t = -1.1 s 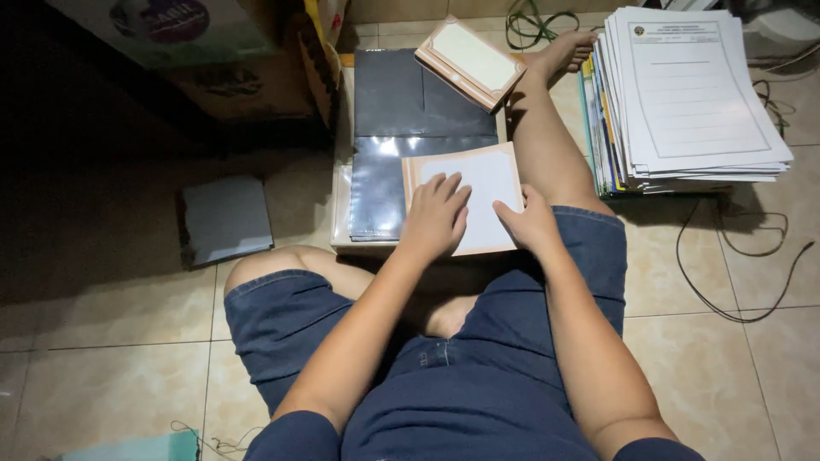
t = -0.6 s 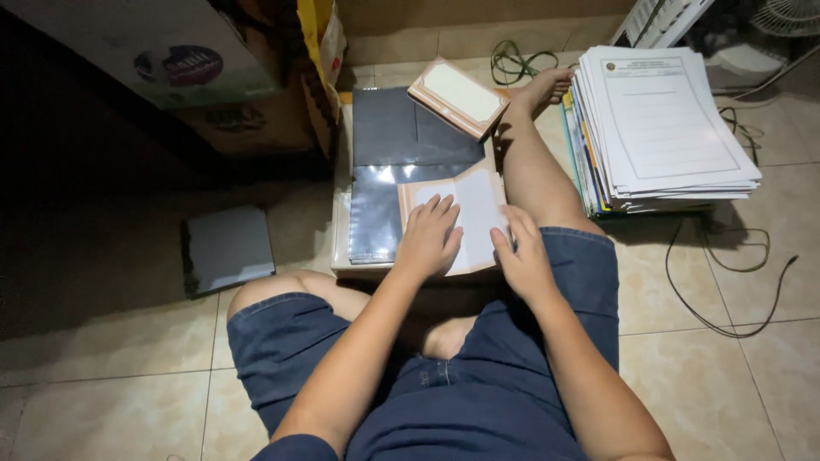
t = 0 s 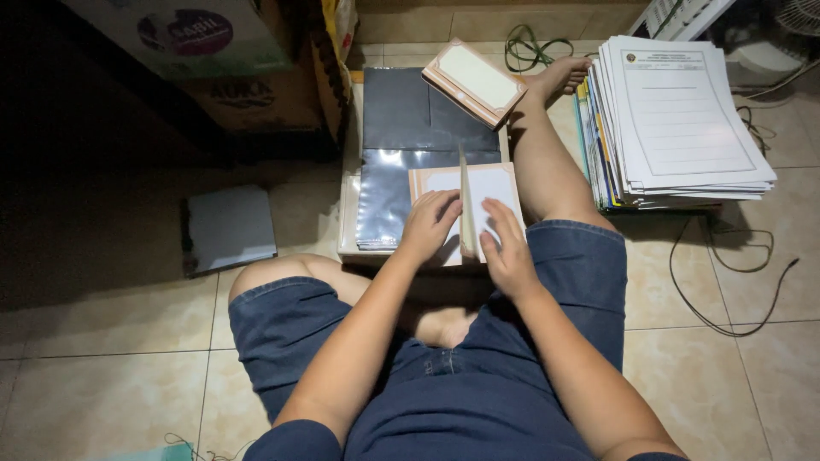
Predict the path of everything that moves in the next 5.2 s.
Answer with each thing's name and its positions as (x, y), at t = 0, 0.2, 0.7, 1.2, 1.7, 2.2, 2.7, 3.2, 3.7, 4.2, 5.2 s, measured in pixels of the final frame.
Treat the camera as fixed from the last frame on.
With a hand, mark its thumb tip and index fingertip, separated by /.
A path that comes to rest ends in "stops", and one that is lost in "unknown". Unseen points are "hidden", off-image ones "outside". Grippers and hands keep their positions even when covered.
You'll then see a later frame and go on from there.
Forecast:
peach-bordered invitation card: (451, 211) (452, 210) (442, 214) stops
left hand: (461, 203)/(462, 194) (460, 203)/(461, 194) (441, 204)/(414, 160) (457, 210)/(459, 181) (457, 201)/(455, 174) (465, 214)/(468, 183) (463, 210)/(465, 179) (462, 207)/(460, 174) (460, 201)/(458, 171) stops
right hand: (482, 232)/(481, 204) (459, 303)/(463, 268) (471, 243)/(467, 219) (476, 253)/(467, 221) (465, 222)/(461, 192) (476, 222)/(478, 193) (471, 210)/(475, 180) (471, 216)/(473, 183) (477, 228)/(468, 199) (483, 246)/(473, 216) (470, 202)/(463, 175)

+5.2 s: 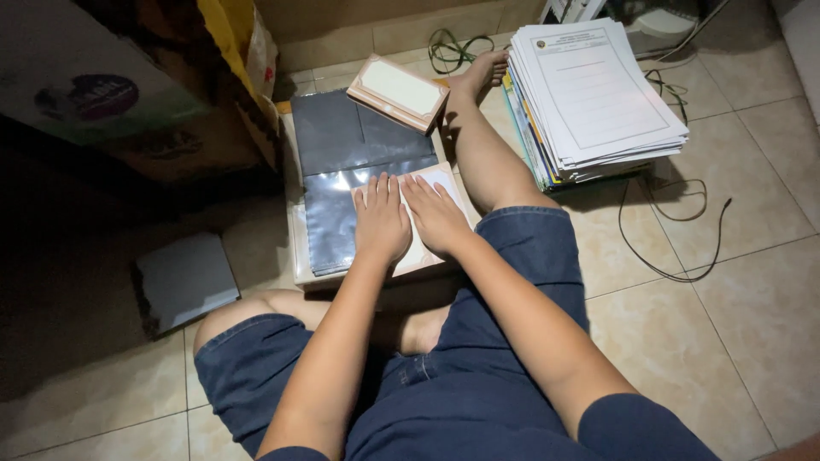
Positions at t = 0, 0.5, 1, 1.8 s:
left hand: (402, 206)/(393, 181) (406, 206)/(399, 181) (413, 192)/(408, 169) (409, 213)/(400, 184)
right hand: (412, 209)/(401, 184) (430, 241)/(418, 214) (434, 245)/(426, 215) (424, 233)/(417, 205)

